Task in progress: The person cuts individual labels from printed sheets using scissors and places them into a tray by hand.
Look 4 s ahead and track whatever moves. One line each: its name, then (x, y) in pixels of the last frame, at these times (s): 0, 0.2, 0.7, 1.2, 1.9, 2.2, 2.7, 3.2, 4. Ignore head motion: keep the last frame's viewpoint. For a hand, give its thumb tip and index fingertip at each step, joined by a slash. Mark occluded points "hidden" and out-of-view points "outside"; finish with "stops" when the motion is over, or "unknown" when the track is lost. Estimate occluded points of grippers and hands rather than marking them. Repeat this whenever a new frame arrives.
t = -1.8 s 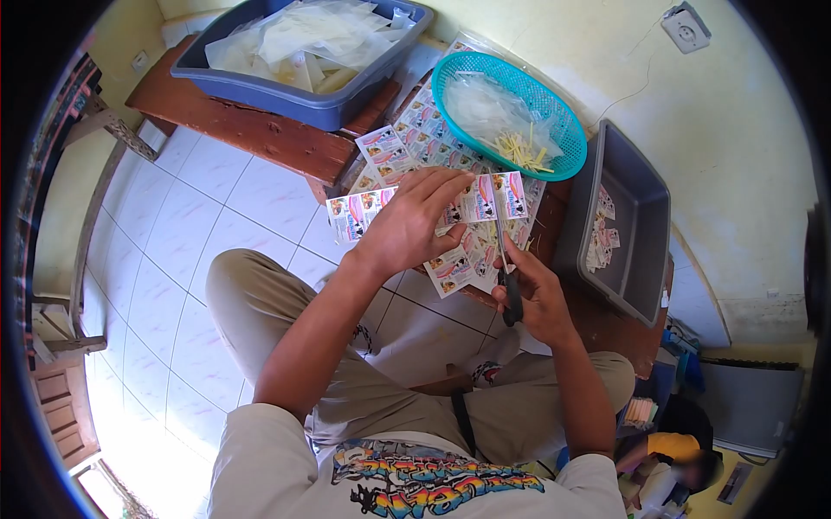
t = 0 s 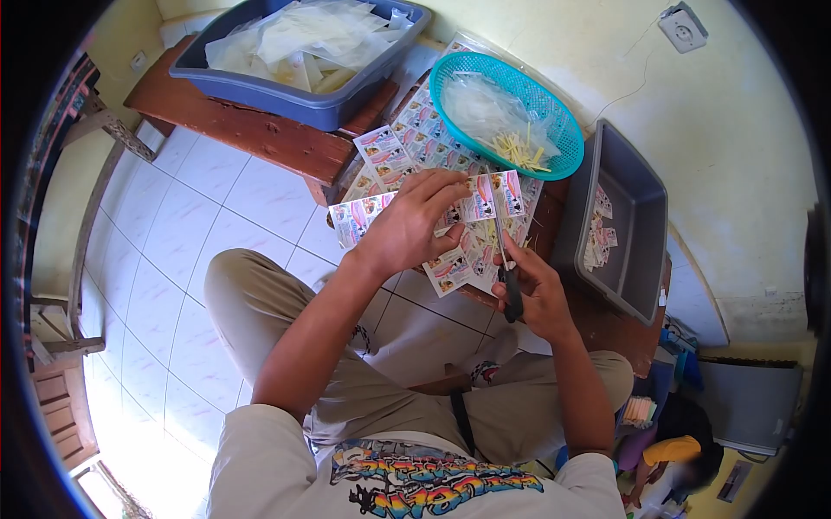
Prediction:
black-handled scissors: (505, 259) (503, 257) (506, 255) (504, 248) (488, 243) (489, 243) (495, 258) stops
single small printed label: hidden (511, 190) hidden hidden hidden hidden hidden hidden (496, 205)
right hand: (490, 289)/(501, 234) (490, 287)/(500, 234) (497, 285)/(508, 235) (497, 289)/(510, 241) (504, 289)/(497, 247) (503, 290)/(499, 249) (504, 218)/(510, 200) (496, 210)/(506, 191) (494, 215)/(509, 199)

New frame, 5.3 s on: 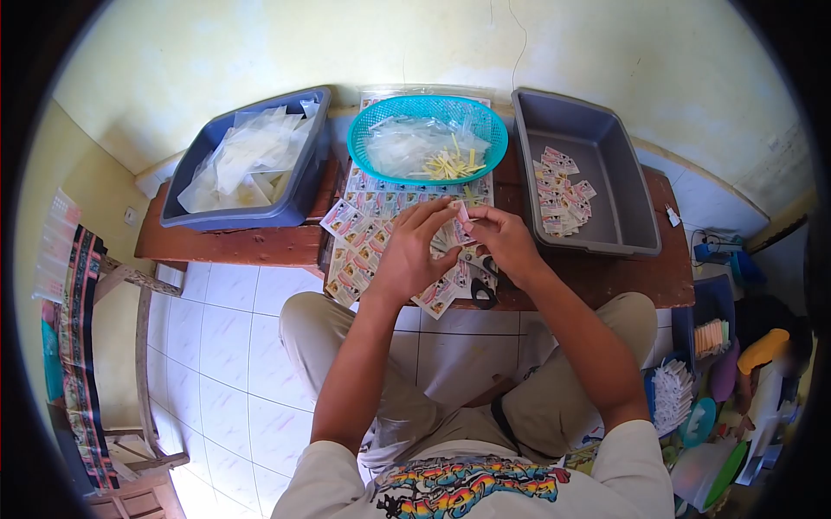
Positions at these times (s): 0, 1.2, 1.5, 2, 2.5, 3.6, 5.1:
black-handled scissors: (475, 266) (475, 266) (475, 266) (474, 263) (485, 254) stops
single small printed label: (458, 223) (455, 218) (450, 219) (444, 212) (437, 205) (447, 196) (452, 197)
left hand: (453, 248)/(457, 205) (444, 229)/(438, 212) (440, 229)/(434, 212) unknown
right hand: (465, 227)/(461, 216) (474, 236)/(476, 217) (491, 283)/(491, 247) (491, 287)/(476, 251) (493, 293)/(490, 241) (475, 286)/(476, 225) (477, 281)/(478, 223)

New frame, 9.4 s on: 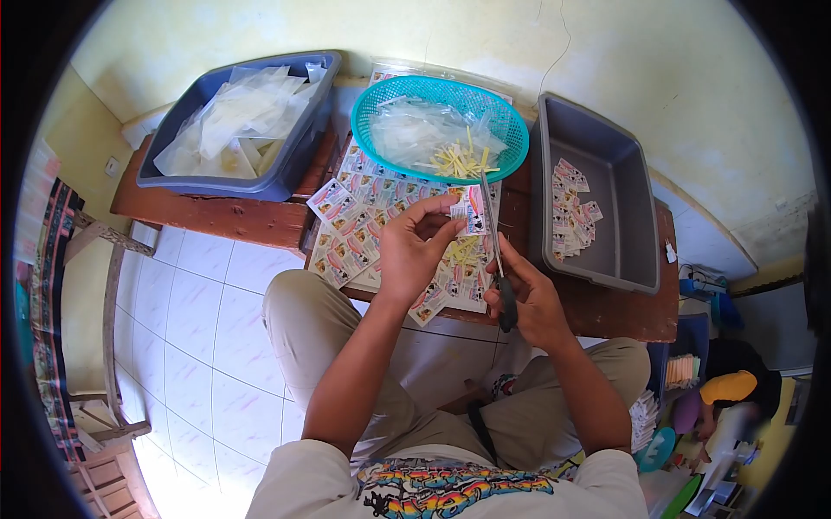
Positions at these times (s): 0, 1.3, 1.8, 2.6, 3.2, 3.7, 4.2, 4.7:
black-handled scissors: (499, 267) (478, 267) (479, 270) (486, 278) (486, 278) (486, 278) (479, 272) (485, 273)
single small printed label: (467, 211) (451, 216) (454, 222) (474, 242) (471, 236) (454, 232) stops
left hand: (459, 225)/(455, 202) (438, 220)/(436, 203) (442, 225)/(443, 208) (462, 242)/(466, 222) (458, 237)/(459, 218) (442, 233)/(442, 214) (448, 228)/(448, 208) (442, 230)/(441, 209)
right hand: (482, 296)/(497, 236) (486, 299)/(475, 259) (487, 296)/(481, 257) (489, 243)/(488, 233) (491, 238)/(493, 224) (487, 275)/(491, 251) (482, 306)/(486, 264) (491, 302)/(493, 257)

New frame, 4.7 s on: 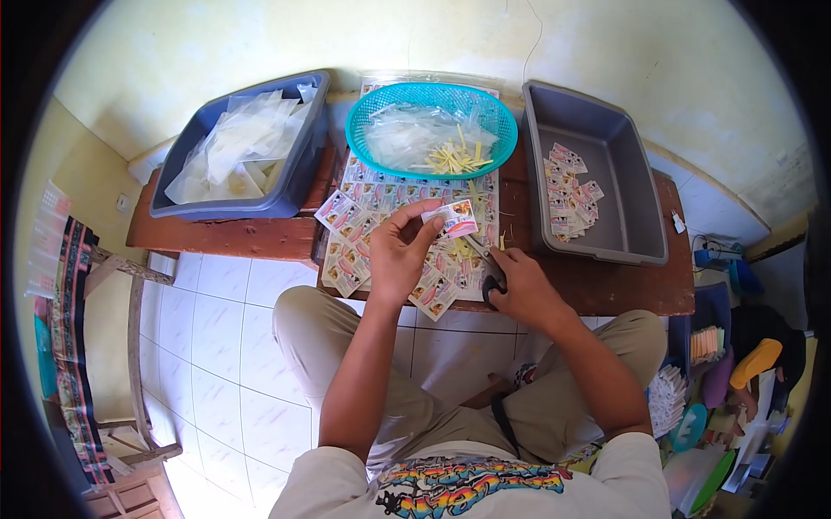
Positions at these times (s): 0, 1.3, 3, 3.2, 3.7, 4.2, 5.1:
right hand: (499, 289)/(496, 246) (492, 304)/(489, 234) (491, 302)/(491, 232) (490, 304)/(490, 233) (491, 303)/(491, 236) (491, 300)/(491, 234) (487, 298)/(489, 232)

